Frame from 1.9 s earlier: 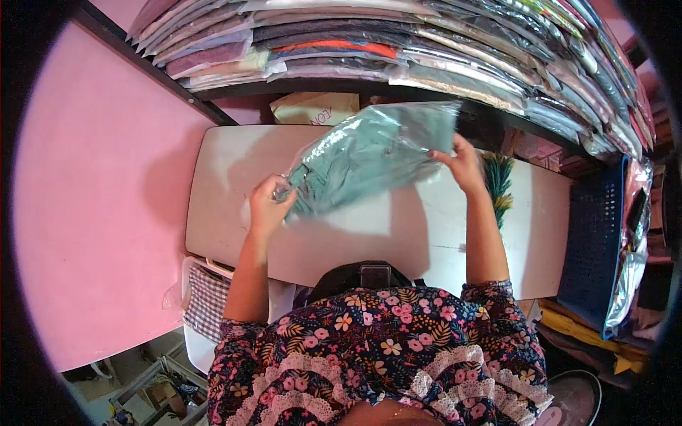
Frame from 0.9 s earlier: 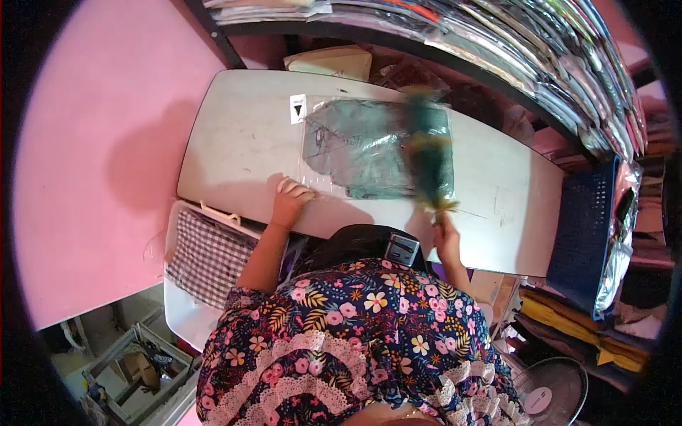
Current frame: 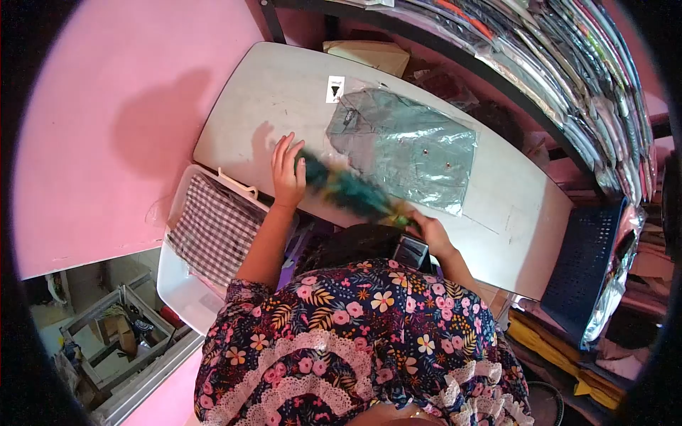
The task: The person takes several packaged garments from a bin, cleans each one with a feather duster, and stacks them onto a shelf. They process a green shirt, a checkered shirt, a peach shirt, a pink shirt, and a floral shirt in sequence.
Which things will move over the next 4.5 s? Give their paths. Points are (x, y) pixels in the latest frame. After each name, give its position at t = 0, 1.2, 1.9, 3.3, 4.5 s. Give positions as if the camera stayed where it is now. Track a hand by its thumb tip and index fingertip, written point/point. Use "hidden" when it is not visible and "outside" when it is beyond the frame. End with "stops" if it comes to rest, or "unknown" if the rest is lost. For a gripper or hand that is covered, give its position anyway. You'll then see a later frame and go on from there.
green and yellow feather duster: (357, 194) (416, 115) (402, 158) (403, 167) (377, 144)
left hand: (299, 160)/(302, 144) (351, 165)/(347, 137) (349, 163)/(346, 133) (346, 164)/(343, 137) (352, 165)/(350, 138)
right hand: (410, 228)/(407, 214) (436, 171)/(440, 159) (440, 219)/(440, 201) (442, 225)/(444, 209) (425, 191)/(425, 173)

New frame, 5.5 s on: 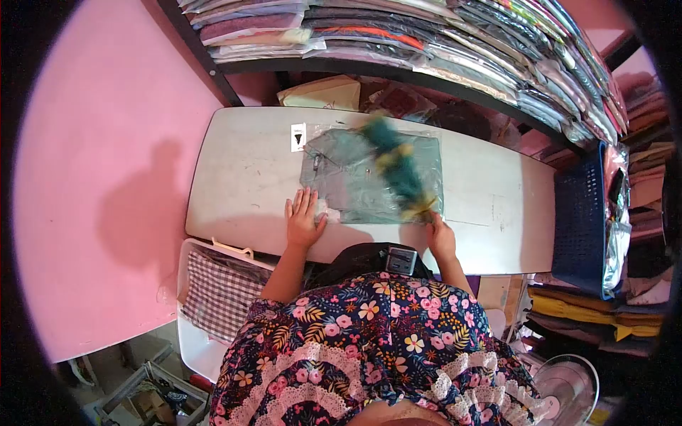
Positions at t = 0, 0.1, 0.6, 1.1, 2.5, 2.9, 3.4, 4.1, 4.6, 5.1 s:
green shirt in clear plastic bag: (371, 176) (371, 176) (371, 176) (371, 176) (371, 176) (371, 176) (371, 176) (364, 170) (361, 140) (350, 177)
green and yellow feather duster: (400, 170) (423, 166) (439, 169) (358, 194) (404, 161) (454, 161) (490, 179) stops
left hand: (324, 215)/(314, 192) (325, 215)/(315, 192) (324, 215)/(314, 191) (320, 215)/(305, 191) (230, 240)/(221, 244) (242, 235)/(214, 242) (325, 228)/(330, 229) (333, 185)/(334, 188) (319, 179)/(324, 170) (337, 247)/(341, 215)
right hand: (428, 225)/(431, 211) (436, 221)/(439, 208) (446, 225)/(451, 213) (407, 240)/(405, 226) (438, 211)/(441, 199) (466, 214)/(472, 204) (452, 186)/(458, 172) (353, 130)/(354, 124) (435, 143)/(425, 132) (432, 225)/(432, 217)

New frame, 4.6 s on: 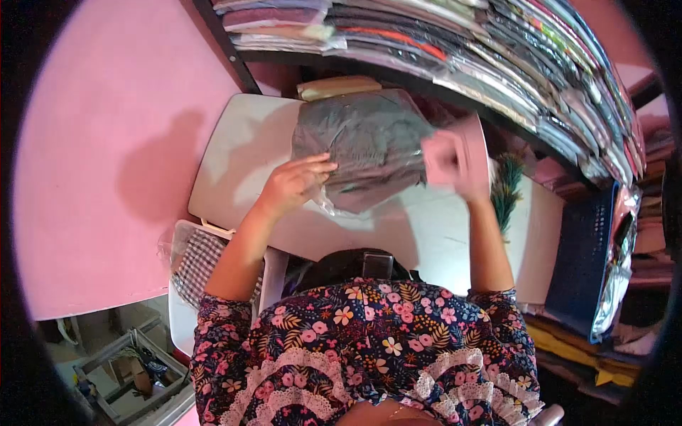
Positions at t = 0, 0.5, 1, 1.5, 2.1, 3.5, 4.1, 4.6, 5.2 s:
green shirt in clear plastic bag: (368, 147) (353, 181) (355, 182) (361, 181) (363, 172) (368, 163) stops
left hand: (319, 184)/(325, 176) (330, 251)/(337, 220) (335, 239)/(347, 225) (345, 217)/(353, 209) (347, 217)/(356, 204) (352, 218)/(366, 214) (340, 229)/(357, 220) (336, 231)/(351, 221) (328, 221)/(333, 207)
right hand: (444, 162)/(435, 149) (429, 241)/(430, 233) (395, 264)/(406, 254) (403, 261)/(415, 250) (390, 231)/(388, 208) (363, 230)/(367, 208) (374, 226)/(380, 201) (425, 230)/(419, 213) (418, 209)/(413, 207)

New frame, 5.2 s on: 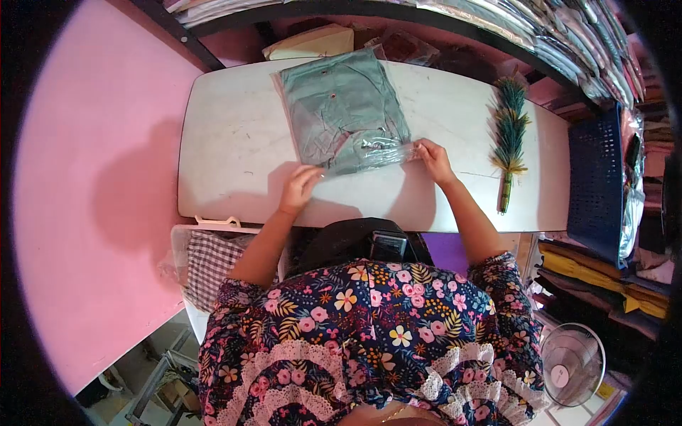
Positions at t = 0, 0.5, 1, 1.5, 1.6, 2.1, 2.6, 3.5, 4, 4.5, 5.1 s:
green shirt in clear plastic bag: (345, 115) (343, 113) (341, 107) (346, 100) (344, 99) (324, 82) hidden hidden hidden hidden hidden
left hand: (319, 183)/(320, 167) (309, 157)/(301, 158) (299, 174)/(310, 151) (301, 147)/(299, 136) (300, 142)/(291, 130) (247, 95)/(229, 92) unknown
right hand: (414, 148)/(408, 147) (388, 169)/(384, 152) (398, 155)/(395, 138) (412, 141)/(415, 130) (412, 132)/(422, 121) (405, 108)/(394, 92) unknown

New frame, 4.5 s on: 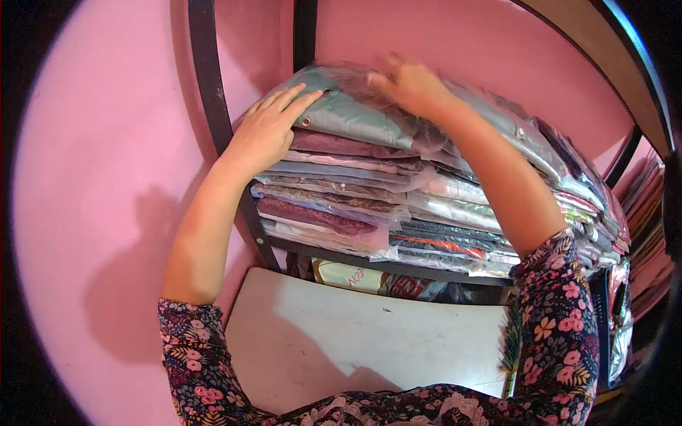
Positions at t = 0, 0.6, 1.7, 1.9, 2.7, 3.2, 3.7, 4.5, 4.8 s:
green shirt in clear plastic bag: (341, 109) (356, 103) (338, 124) (338, 124) hidden hidden hidden hidden hidden
green and yellow feather duster: (511, 341) (511, 341) (511, 341) (511, 341) (511, 341) (485, 354) (382, 403) (385, 380) (339, 425)
checkered shirt in clear plastic bag: outside outside outside outside outside (358, 387) (369, 374) (375, 379) (382, 391)
left hand: (279, 127)/(317, 92) (269, 135)/(300, 99) unknown
right hand: (362, 96)/(374, 76) (410, 154)/(408, 109) (425, 388)/(425, 372) (426, 383)/(426, 367) (496, 398)/(512, 391) (480, 400)/(487, 391) outside (412, 425)/(414, 415) outside

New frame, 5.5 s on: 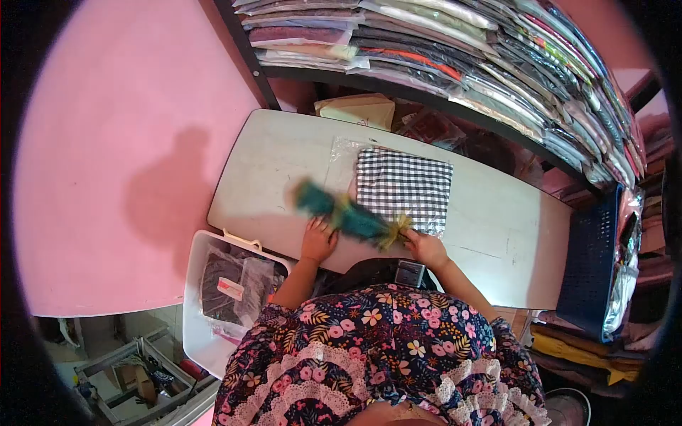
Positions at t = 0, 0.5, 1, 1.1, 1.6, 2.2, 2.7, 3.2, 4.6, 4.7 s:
green and yellow feather duster: (352, 216) (394, 194) (444, 202) (475, 198) (439, 191) (378, 198) (405, 174) (453, 186) (385, 185) (419, 179)
right hand: (410, 239)/(408, 224) (437, 239)/(439, 228) (460, 255)/(463, 245) (471, 249)/(477, 241) (448, 244)/(451, 234) (425, 233)/(425, 221) (428, 221)/(431, 210) (461, 239)/(467, 232) (422, 228)/(423, 216) (436, 227)/(439, 216)

